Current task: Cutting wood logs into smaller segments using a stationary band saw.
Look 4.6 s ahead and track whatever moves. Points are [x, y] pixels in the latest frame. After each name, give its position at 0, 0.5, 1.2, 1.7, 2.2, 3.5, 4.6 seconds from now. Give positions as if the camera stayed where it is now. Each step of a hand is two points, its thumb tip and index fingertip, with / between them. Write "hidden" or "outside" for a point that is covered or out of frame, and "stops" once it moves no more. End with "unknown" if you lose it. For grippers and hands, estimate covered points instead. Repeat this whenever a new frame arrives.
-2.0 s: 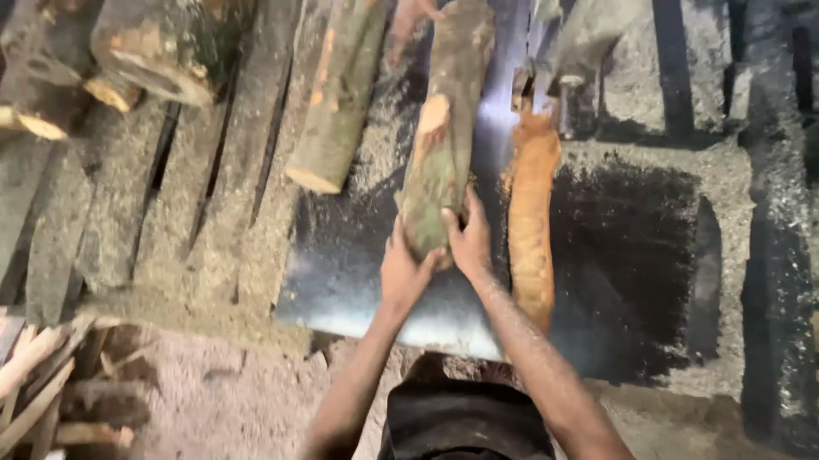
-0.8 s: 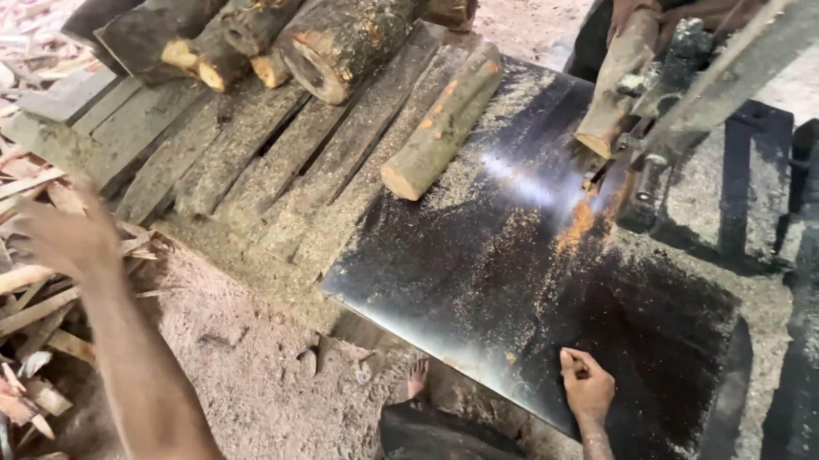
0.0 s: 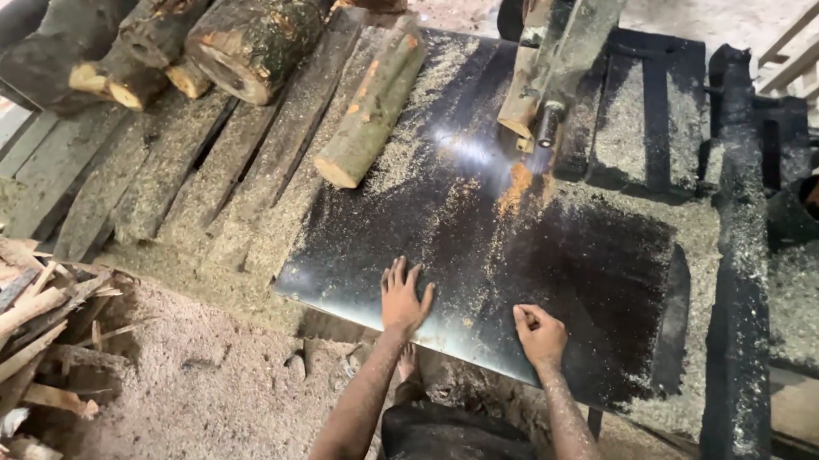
knobby greenish log: [527, 77] [527, 77] [571, 118] [569, 135] [558, 171] [456, 271] [547, 136]
left hand: [431, 286]/[417, 263] [425, 288]/[413, 267] [508, 202]/[475, 159] [507, 202]/[491, 166] [501, 238]/[477, 194] [455, 399]/[413, 337] outside
right hand: [515, 309]/[520, 307] [513, 310]/[516, 311] [519, 177]/[519, 185] [499, 194]/[523, 190] [490, 228]/[510, 208] [524, 358]/[512, 349] [519, 343]/[523, 334]

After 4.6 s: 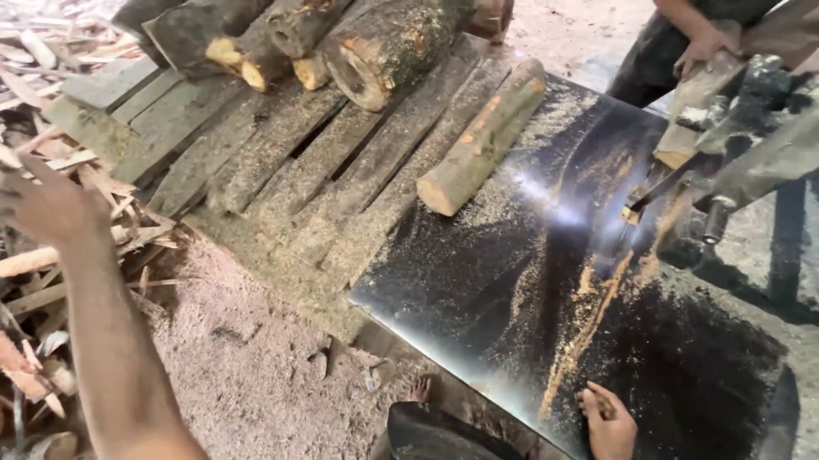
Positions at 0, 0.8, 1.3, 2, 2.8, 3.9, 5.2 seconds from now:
knobby greenish log: [695, 100] [695, 100] [695, 100] [646, 169] [650, 205] [563, 391] outside
left hand: [102, 186]/[25, 161] [518, 319]/[508, 318] [519, 310]/[510, 311] [529, 296]/[517, 301] [663, 290]/[617, 236] [529, 429]/[530, 441] [450, 410]/[453, 416]
right hand: [588, 392]/[591, 383] [615, 377]/[618, 374] [609, 330]/[620, 328] [607, 232]/[634, 242] [606, 301]/[640, 301] [565, 424]/[605, 416] [429, 441]/[481, 444]

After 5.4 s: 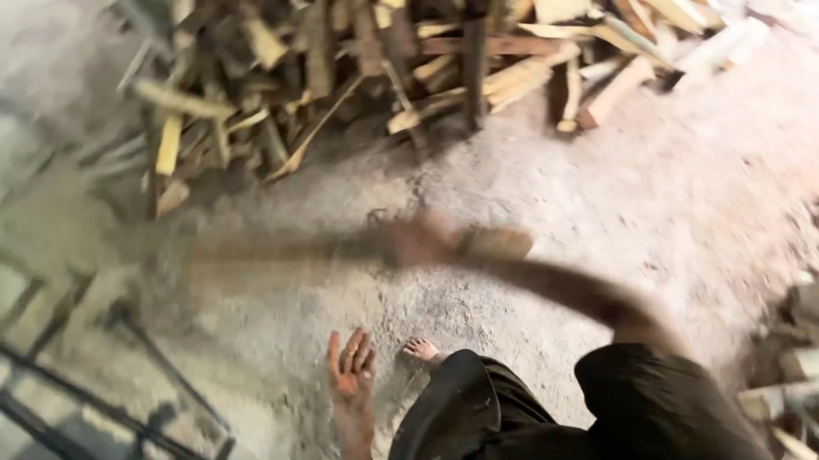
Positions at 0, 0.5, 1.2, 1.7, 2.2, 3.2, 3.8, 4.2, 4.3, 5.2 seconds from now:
long dark machete blade: [81, 437] [81, 437] [81, 437] [81, 437] [81, 437] [81, 437] outside outside outside [73, 453]
left hand: [359, 373]/[335, 341] [322, 410]/[308, 407] outside outside outside outside outside outside outside outside
right hand: [377, 311]/[366, 281] [425, 224]/[413, 202] [331, 364]/[318, 371] outside outside outside/[159, 459] outside outside outside outside

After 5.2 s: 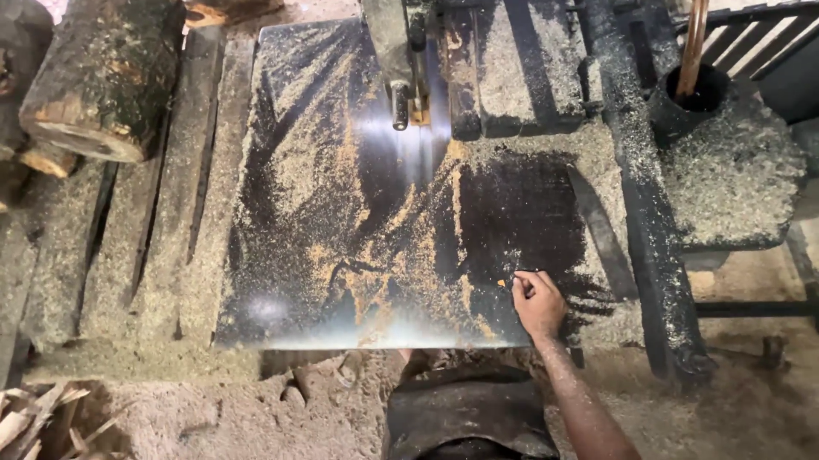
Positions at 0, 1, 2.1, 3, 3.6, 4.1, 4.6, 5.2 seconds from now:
greenish log with orange marks: [412, 77] [412, 77] [422, 146] [370, 262] [311, 122] [390, 71] stops
narrow curved wood slab: hidden hidden hidden [425, 199] [447, 215] [381, 308] [111, 413] hidden
left hand: [179, 355]/[195, 356] [393, 243]/[364, 224] [419, 212]/[395, 184] [403, 398]/[390, 356] [374, 213]/[355, 180] [343, 298]/[331, 262] [117, 380]/[112, 384] [376, 279]/[372, 279]
right hand: [515, 282]/[518, 274] [450, 227]/[453, 225] [397, 214]/[413, 207] [364, 356]/[402, 289] [443, 256]/[465, 230] [471, 307]/[469, 290] unknown

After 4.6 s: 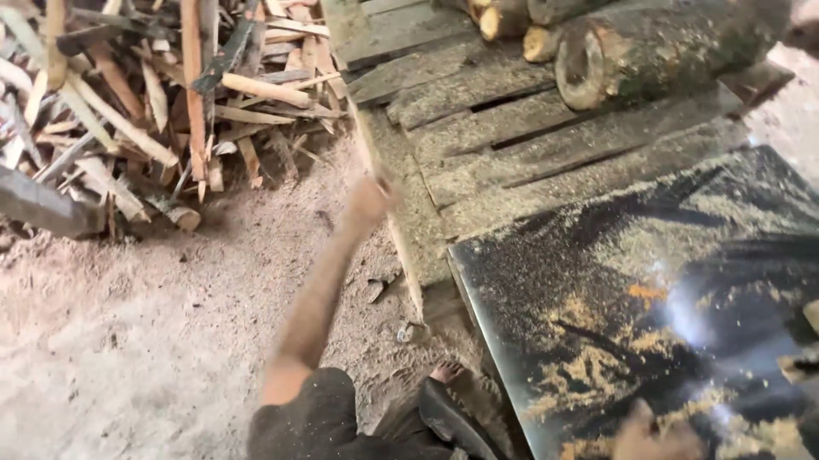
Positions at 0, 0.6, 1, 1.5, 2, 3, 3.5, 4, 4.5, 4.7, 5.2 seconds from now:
greenish log with orange marks: outside outside outside outside outside [735, 439] outside stops
straight pale wood slab: hidden hidden hidden hidden hidden [598, 417] [615, 426] [495, 62] hidden hidden hidden
left hand: [399, 184]/[390, 178] [555, 365]/[553, 360] [560, 360]/[551, 351] [715, 375]/[711, 305] [722, 381]/[727, 321] [488, 456]/[545, 426] [617, 362]/[694, 365] [412, 106]/[400, 91] [482, 268]/[480, 262] [561, 337]/[555, 331] [591, 335]/[571, 333]

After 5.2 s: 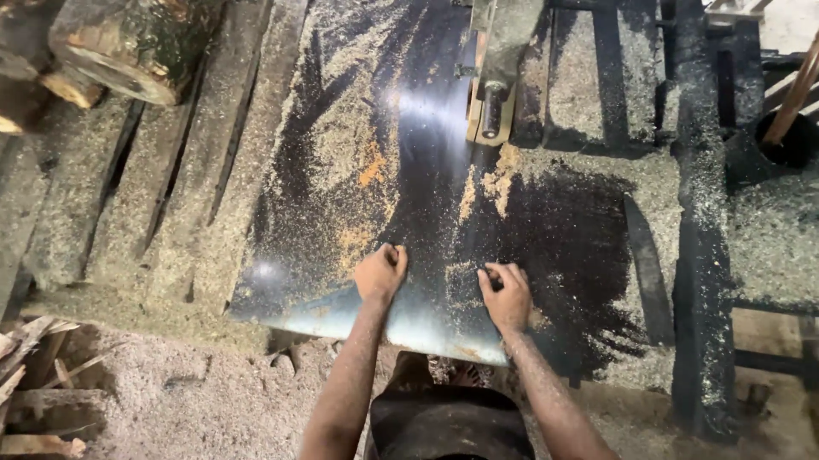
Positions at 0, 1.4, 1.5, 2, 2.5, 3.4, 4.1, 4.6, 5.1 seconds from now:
greenish log with orange marks: [486, 89] [420, 88] [411, 106] [395, 239] [399, 419] outside hidden hidden hidden
straight pale wood slab: hidden [469, 106] [467, 115] [467, 180] [418, 330] hidden hidden hidden hidden
left hand: [403, 250]/[394, 264] [407, 227]/[398, 241] [408, 229]/[398, 243] [472, 275]/[460, 255] [430, 390]/[449, 390] [319, 347]/[322, 346] unknown
right hand: [480, 275]/[487, 267] [461, 167]/[517, 150] [459, 185]/[517, 168] [462, 274]/[510, 266] [467, 395]/[514, 362] [408, 386]/[454, 346] outside outside outside

